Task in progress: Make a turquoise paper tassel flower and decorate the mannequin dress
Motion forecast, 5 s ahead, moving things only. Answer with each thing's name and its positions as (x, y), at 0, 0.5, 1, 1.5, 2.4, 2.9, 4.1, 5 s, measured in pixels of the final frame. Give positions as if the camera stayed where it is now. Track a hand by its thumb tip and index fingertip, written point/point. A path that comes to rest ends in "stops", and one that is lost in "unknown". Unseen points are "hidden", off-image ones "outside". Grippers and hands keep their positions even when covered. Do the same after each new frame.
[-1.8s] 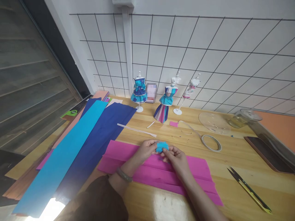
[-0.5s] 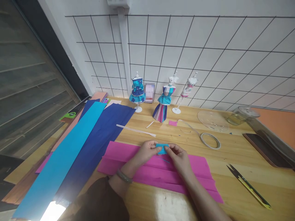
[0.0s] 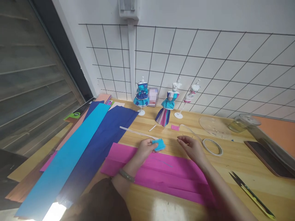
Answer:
small turquoise paper pieces: (159, 145) (162, 150) (163, 151) (163, 153) (165, 151) (165, 150) (167, 146) (165, 149)
left hand: (161, 143)/(159, 143) (162, 146)/(163, 150) (164, 150)/(162, 150) (165, 151)/(162, 153) (168, 156)/(166, 155) (167, 156)/(166, 152) (162, 145)/(158, 145) (164, 147)/(165, 147)
right hand: (177, 140)/(177, 140) (164, 147)/(164, 152) (166, 150)/(166, 150) (166, 149)/(165, 151) (168, 148)/(168, 153) (168, 148)/(167, 152) (174, 144)/(173, 149) (169, 148)/(168, 149)

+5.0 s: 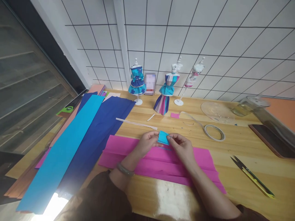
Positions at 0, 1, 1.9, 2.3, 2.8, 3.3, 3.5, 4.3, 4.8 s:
left hand: (162, 136)/(163, 136) (165, 141)/(164, 140) (167, 143)/(166, 143) (167, 143)/(167, 143) (163, 139)/(163, 140) (163, 138)/(162, 140) (164, 139)/(164, 139) (162, 138)/(162, 141) (161, 135)/(160, 139)
right hand: (168, 137)/(167, 138) (167, 138)/(169, 136) (166, 139)/(168, 136) (166, 139)/(167, 136) (164, 141)/(165, 134) (165, 141)/(165, 133) (163, 143)/(163, 133) (163, 143)/(162, 133) (160, 146)/(160, 135)

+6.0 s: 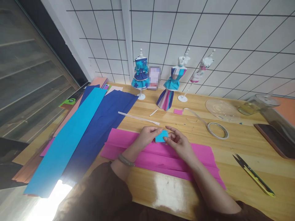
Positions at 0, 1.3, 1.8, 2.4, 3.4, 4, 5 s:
small turquoise paper pieces: (161, 136) (168, 135) (168, 135) (166, 136) (166, 136) (167, 136) (166, 133)
left hand: (162, 129)/(164, 135) (166, 139)/(170, 138) (168, 137)/(170, 134) (167, 137)/(165, 134) (167, 137)/(165, 133) (168, 137)/(167, 135) (167, 139)/(167, 133)
right hand: (164, 138)/(165, 127) (171, 132)/(176, 132) (171, 132)/(175, 132) (170, 133)/(172, 132) (170, 134)/(171, 130) (171, 133)/(169, 133) (169, 136)/(167, 127)

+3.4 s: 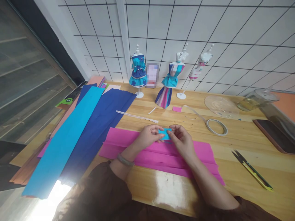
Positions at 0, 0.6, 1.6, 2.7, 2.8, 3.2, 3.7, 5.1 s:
small turquoise paper pieces: (165, 134) (166, 134) (165, 131) (163, 129) (163, 129) (164, 129) stops
right hand: (169, 132)/(170, 128) (170, 131)/(168, 131) (168, 134)/(166, 125) (167, 137)/(165, 132) (167, 137)/(164, 132) (167, 136)/(165, 133) (170, 133)/(167, 131) (169, 133)/(168, 131)

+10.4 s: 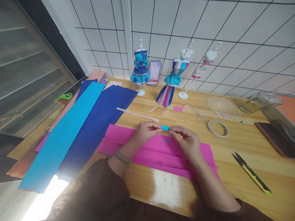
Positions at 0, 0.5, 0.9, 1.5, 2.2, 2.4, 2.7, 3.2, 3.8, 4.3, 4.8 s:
left hand: (164, 131)/(162, 130) (164, 131)/(163, 128) (162, 130)/(164, 124) (162, 131)/(165, 128) (160, 130)/(161, 131) (161, 132)/(163, 126) (163, 133)/(165, 131) (161, 133)/(163, 133) (161, 132)/(163, 133) (160, 129)/(159, 130) (163, 135)/(164, 135)
right hand: (171, 132)/(169, 131) (171, 132)/(170, 132) (171, 132)/(167, 130) (170, 132)/(166, 130) (171, 133)/(167, 133) (171, 133)/(168, 133) (168, 135)/(165, 134) (166, 136)/(163, 130) (169, 134)/(166, 127) (169, 133)/(168, 124) (166, 134)/(168, 123)

